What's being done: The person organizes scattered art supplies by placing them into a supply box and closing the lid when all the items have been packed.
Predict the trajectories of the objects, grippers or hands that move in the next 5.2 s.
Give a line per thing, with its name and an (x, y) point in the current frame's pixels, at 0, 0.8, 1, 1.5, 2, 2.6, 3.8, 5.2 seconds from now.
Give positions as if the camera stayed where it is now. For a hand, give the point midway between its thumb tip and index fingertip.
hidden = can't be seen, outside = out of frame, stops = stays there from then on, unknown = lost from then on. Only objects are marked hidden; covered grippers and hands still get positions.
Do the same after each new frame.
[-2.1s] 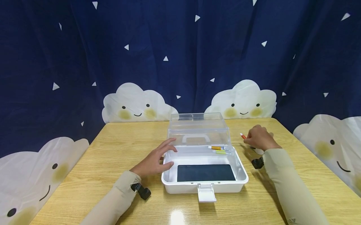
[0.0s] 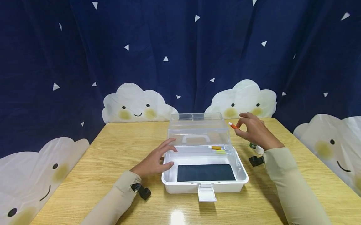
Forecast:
red-orange marker with white tip: (234, 127) (230, 128) (229, 129) (226, 131) (222, 133) (219, 136) (215, 141) (212, 143)
right hand: (238, 131) (234, 132) (233, 132) (230, 134) (226, 136) (222, 139) (218, 144) (216, 146)

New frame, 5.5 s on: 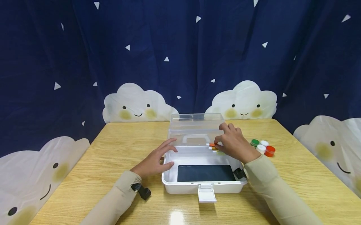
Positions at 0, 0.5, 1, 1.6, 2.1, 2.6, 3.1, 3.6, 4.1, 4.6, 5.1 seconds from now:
right hand: (216, 146) (216, 147) (216, 147) (216, 147) (216, 147) (215, 146) (216, 147) (216, 147) (216, 146) (220, 142) (223, 137)

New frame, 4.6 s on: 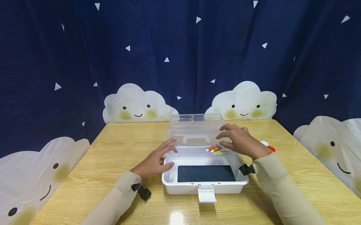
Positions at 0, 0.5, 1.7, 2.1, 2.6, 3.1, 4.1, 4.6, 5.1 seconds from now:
right hand: (220, 143) (223, 138) (235, 132) (237, 131) (241, 131) (243, 132) (248, 135) (250, 138) (251, 138)

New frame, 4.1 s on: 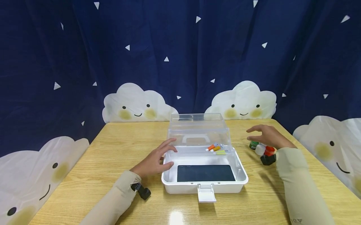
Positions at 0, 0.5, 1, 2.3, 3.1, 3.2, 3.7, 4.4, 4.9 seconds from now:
small paint jar with green lid: (254, 144) (254, 144) (254, 144) (254, 143) (254, 143) (254, 143) (253, 142) (253, 139) (252, 136)
right hand: (248, 135) (250, 138) (251, 138) (254, 142) (253, 142) (253, 142) (253, 140) (253, 138) (251, 136)

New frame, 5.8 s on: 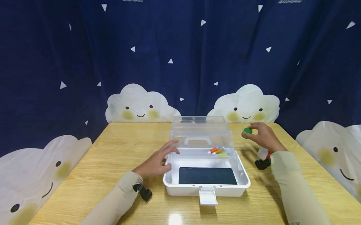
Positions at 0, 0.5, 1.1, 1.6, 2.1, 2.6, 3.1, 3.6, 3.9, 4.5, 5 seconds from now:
small paint jar with green lid: (247, 133) (242, 129) (240, 122) (237, 119) (231, 122) (229, 124) (226, 126) (225, 128) stops
right hand: (246, 133) (241, 129) (240, 121) (237, 118) (231, 121) (229, 123) (225, 126) stops

